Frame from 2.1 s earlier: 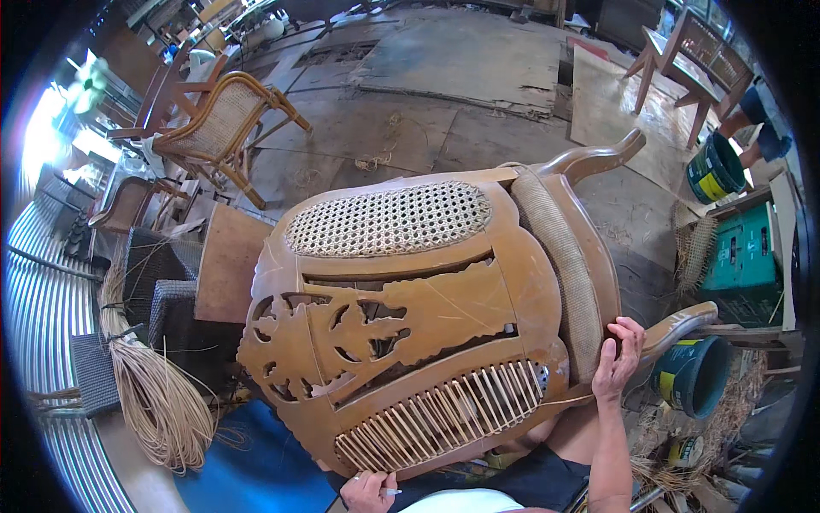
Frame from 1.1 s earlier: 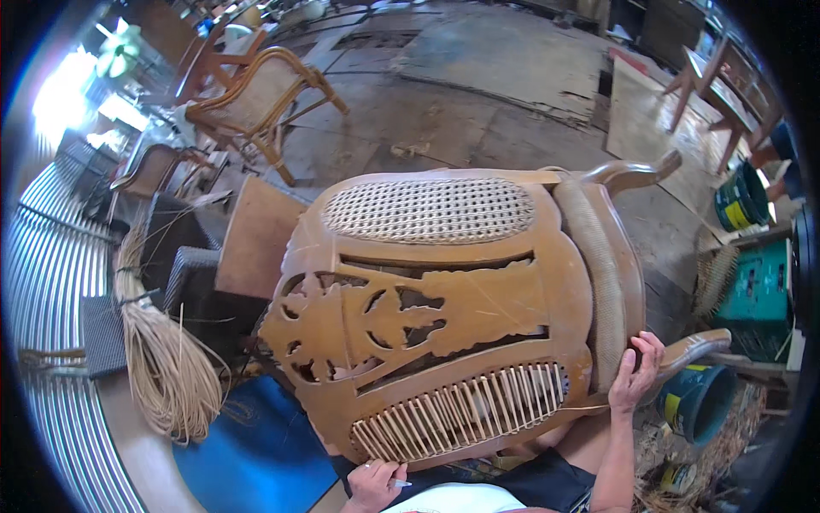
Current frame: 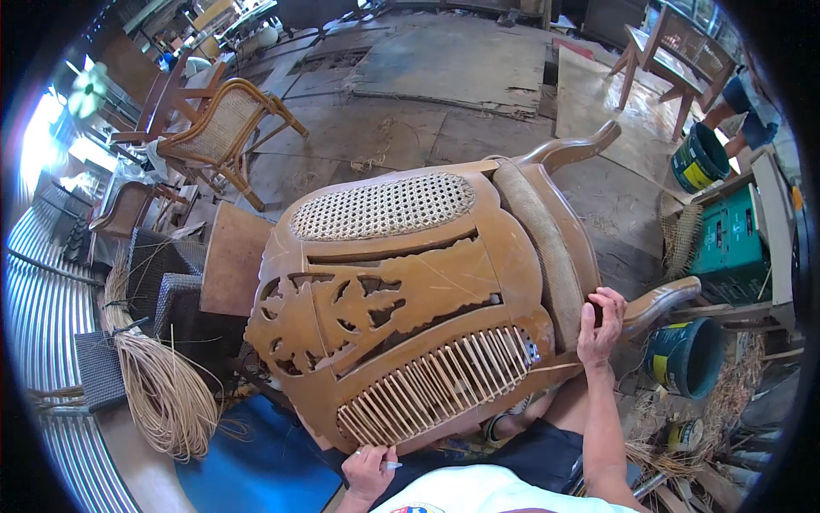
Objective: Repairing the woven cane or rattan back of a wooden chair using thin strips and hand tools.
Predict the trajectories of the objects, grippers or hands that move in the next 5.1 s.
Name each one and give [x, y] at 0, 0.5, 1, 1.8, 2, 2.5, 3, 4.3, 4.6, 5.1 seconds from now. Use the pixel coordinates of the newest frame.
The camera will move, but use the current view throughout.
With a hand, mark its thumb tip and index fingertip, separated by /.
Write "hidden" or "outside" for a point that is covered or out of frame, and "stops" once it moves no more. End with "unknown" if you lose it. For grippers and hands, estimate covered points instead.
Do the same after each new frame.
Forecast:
thin rattan strip: [545, 369] [468, 378] [472, 377] [459, 390] [455, 391] [457, 394] [458, 392] [453, 388] [458, 395] [459, 408]
small flat metal blade: [391, 466] [378, 445] [376, 440] [377, 434] [378, 437] [384, 438] [390, 436] [400, 442] stops
left hand: [393, 452]/[384, 455] [384, 434]/[376, 440] [385, 434]/[377, 436] [385, 431]/[376, 434] [386, 433]/[379, 437] [389, 438]/[381, 440] [391, 437]/[386, 436] [399, 443]/[395, 440] stops
right hand: [588, 305]/[592, 298] [579, 286]/[587, 283] [577, 318]/[585, 312] [526, 344]/[531, 342] [523, 340]/[529, 333] [521, 357]/[515, 350] [524, 351]/[522, 343] [514, 321]/[527, 325] [525, 341]/[531, 343] [514, 370]/[518, 363]

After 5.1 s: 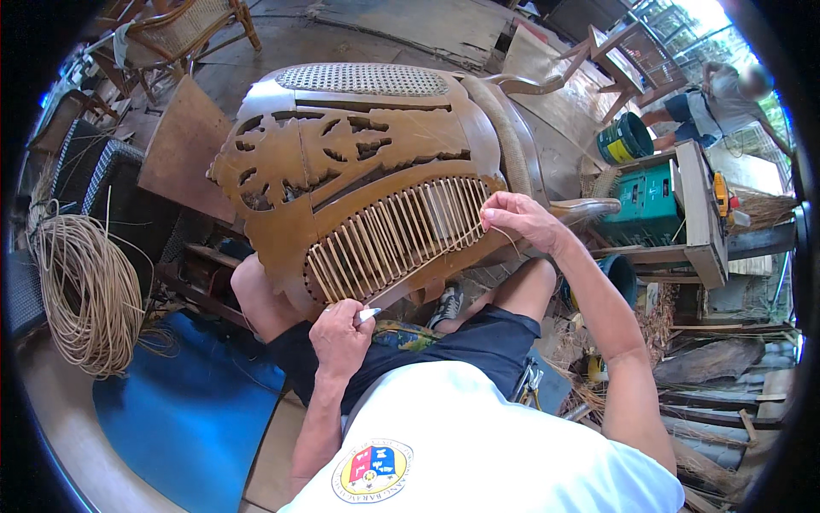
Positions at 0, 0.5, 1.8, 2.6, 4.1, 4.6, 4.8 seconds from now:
thin rattan strip: [429, 260] [432, 256] [418, 226] [423, 220] [444, 164] [438, 220] [451, 156]
small flat metal blade: [366, 314] [359, 319] [334, 327] [400, 258] [451, 186] [406, 175] hidden
left hand: [365, 317]/[359, 314] [360, 321]/[355, 319] [347, 322]/[338, 331] [396, 260]/[394, 257] [471, 200]/[460, 197] [413, 112]/[427, 114] [483, 193]/[487, 188]
right hand: [485, 215]/[482, 219] [490, 202]/[487, 199] [341, 201]/[338, 196] [479, 238]/[488, 214] [463, 137]/[460, 144] [466, 183]/[466, 192] [483, 95]/[470, 96]

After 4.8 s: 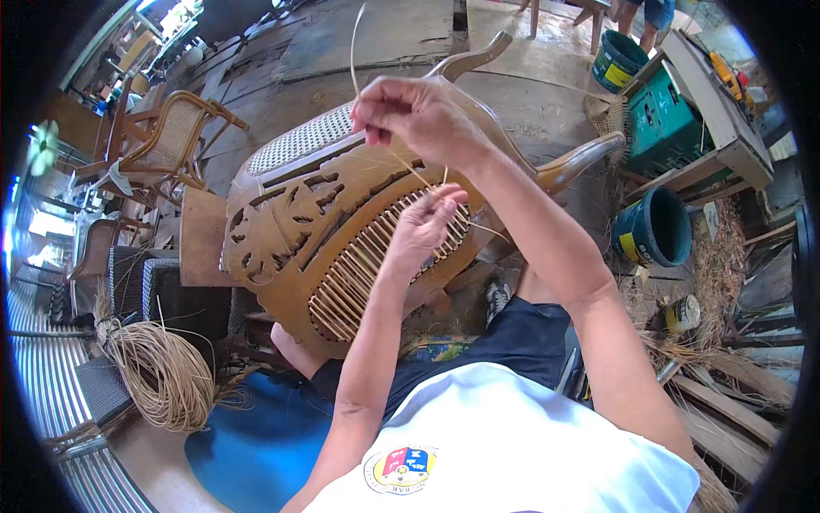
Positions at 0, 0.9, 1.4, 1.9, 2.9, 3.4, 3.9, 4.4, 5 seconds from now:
thin rattan strip: [413, 169] [416, 164] [370, 199] [425, 252] [431, 233] [428, 239] [435, 248] [432, 260] [425, 267]
small flat metal blade: hidden hidden [224, 158] [267, 230] [349, 341] [354, 345] [384, 302] [385, 314] hidden
left hand: [442, 197]/[450, 188] [443, 199]/[450, 197] [168, 116]/[182, 109] [302, 327]/[302, 311] [396, 311]/[391, 303] [396, 303]/[390, 301] [384, 300]/[379, 301] [386, 310]/[381, 312] [373, 316]/[368, 320]
right hand: [366, 119]/[358, 126] [333, 50]/[319, 59] [400, 224]/[402, 230] [701, 122]/[698, 132] [460, 177]/[453, 173] [450, 193]/[463, 191] [480, 218]/[491, 215] [478, 222]/[490, 218] [467, 222]/[475, 216]

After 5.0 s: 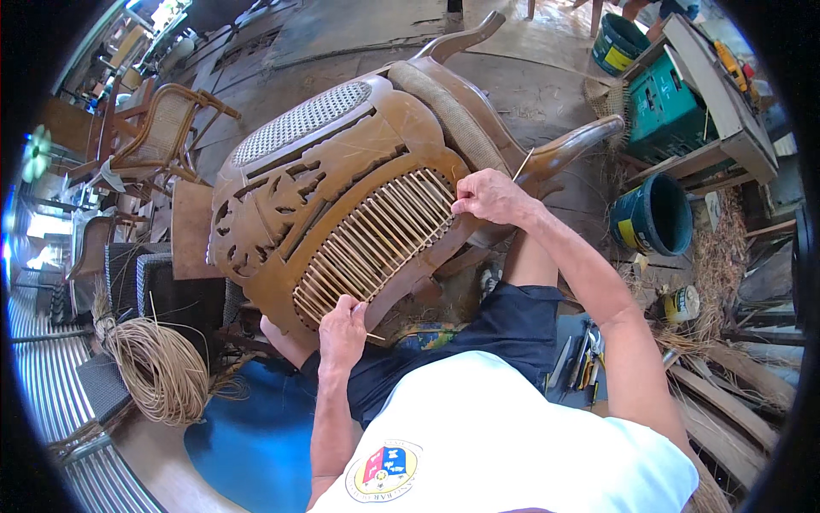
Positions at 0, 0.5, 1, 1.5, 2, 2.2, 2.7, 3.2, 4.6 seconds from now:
thin rattan strip: [413, 254] [410, 252] [403, 263] [399, 265] [399, 268] [403, 265] [401, 268] [399, 269] [410, 259]
small flat metal blade: hidden hidden hidden hidden hidden [323, 344] [312, 355] hidden [372, 282]
left hand: [361, 304]/[356, 308] [355, 312]/[350, 315] [335, 335]/[333, 340] [328, 337]/[325, 343] [330, 338]/[326, 345] [332, 336]/[328, 342] [323, 346]/[318, 351] [312, 357]/[310, 362] [392, 271]/[384, 270]
right hand: [457, 207]/[465, 201] [462, 199]/[472, 192] [475, 194]/[484, 187] [470, 197]/[480, 189] [470, 195]/[483, 187] [476, 191]/[490, 181] [478, 189]/[487, 181] [484, 184]/[492, 177] [420, 250]/[414, 249]

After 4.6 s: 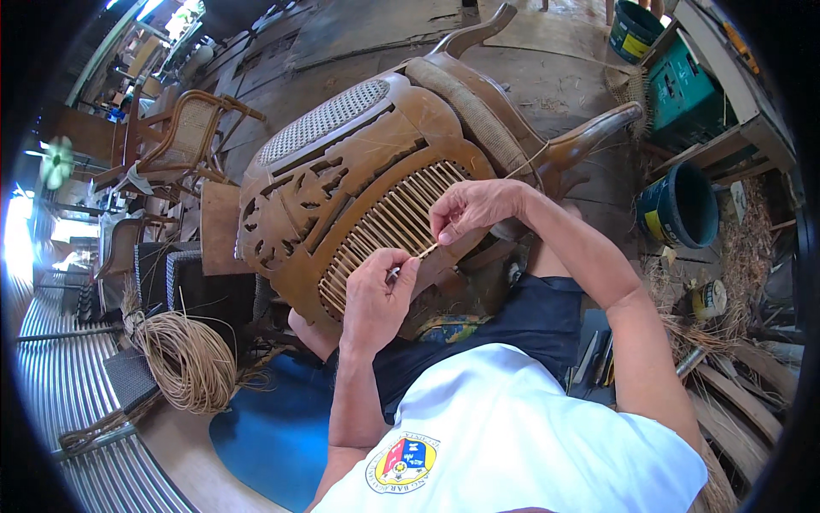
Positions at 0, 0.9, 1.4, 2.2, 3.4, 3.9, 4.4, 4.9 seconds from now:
thin rattan strip: [429, 250] [482, 192] hidden hidden [474, 186] [467, 181] [465, 195] [464, 220]
small flat metal blade: [392, 273] [434, 264] [438, 290] hidden [424, 286] [418, 295] [427, 304] hidden
yellow and green needle-nose pliers: [606, 363] [606, 363] [606, 363] [606, 363] [606, 363] [606, 363] [614, 364] [626, 339]
small metal-shafted hammer: [597, 354] [597, 354] [606, 345] [619, 331] [643, 375] [639, 363] stops
left hand: [411, 262]/[404, 262] [419, 204]/[422, 207] [449, 227]/[448, 221] [461, 235]/[450, 224] [435, 229]/[431, 223] [428, 235]/[424, 231] [433, 243]/[429, 240] [454, 254]/[452, 251]
right hand: [440, 242]/[435, 241] [546, 277]/[555, 265] [600, 365]/[627, 349] [614, 352]/[618, 350] [625, 392]/[625, 398] [610, 395]/[615, 393] [593, 342]/[622, 351] [621, 336]/[629, 322]

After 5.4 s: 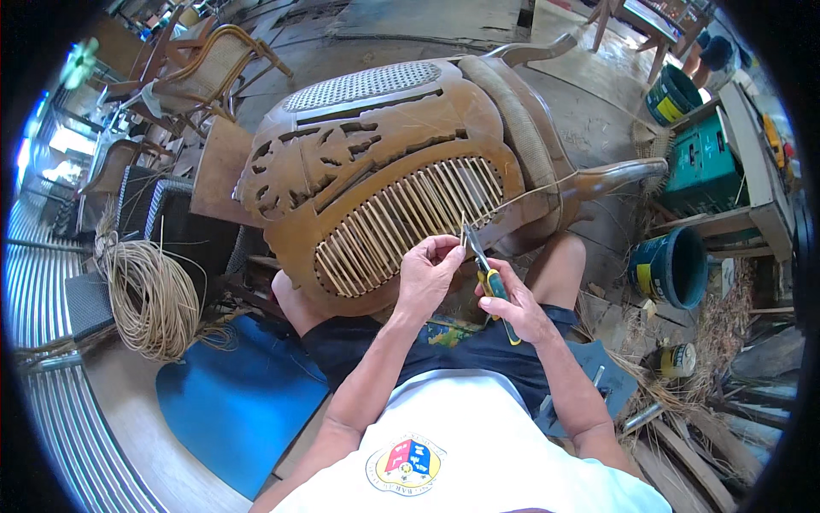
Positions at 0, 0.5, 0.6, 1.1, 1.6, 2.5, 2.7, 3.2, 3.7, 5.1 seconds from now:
thin rattan strip: [493, 212] [493, 212] [492, 211] [442, 234] [455, 211] [508, 204] [493, 216] [478, 210] [477, 220] [472, 228]
yellow and green needle-nose pliers: [489, 281] [489, 285] [489, 287] [580, 299] [582, 403] [583, 385] [583, 385] hidden hidden hidden
left hand: [463, 248]/[460, 242] [461, 249]/[460, 246] [461, 249]/[460, 246] [429, 242]/[429, 234] [367, 239]/[371, 237] [442, 264]/[449, 264] [443, 240]/[446, 245] [458, 206]/[454, 209] [454, 206]/[451, 214] [457, 237]/[453, 237]
right hand: [483, 303]/[479, 265] [479, 304]/[472, 273] [479, 305]/[473, 275] [571, 312]/[580, 290] [575, 389]/[597, 390] [476, 252]/[474, 248] [503, 208]/[503, 206] [498, 210]/[499, 209] [492, 216]/[495, 215] [480, 222]/[484, 219]

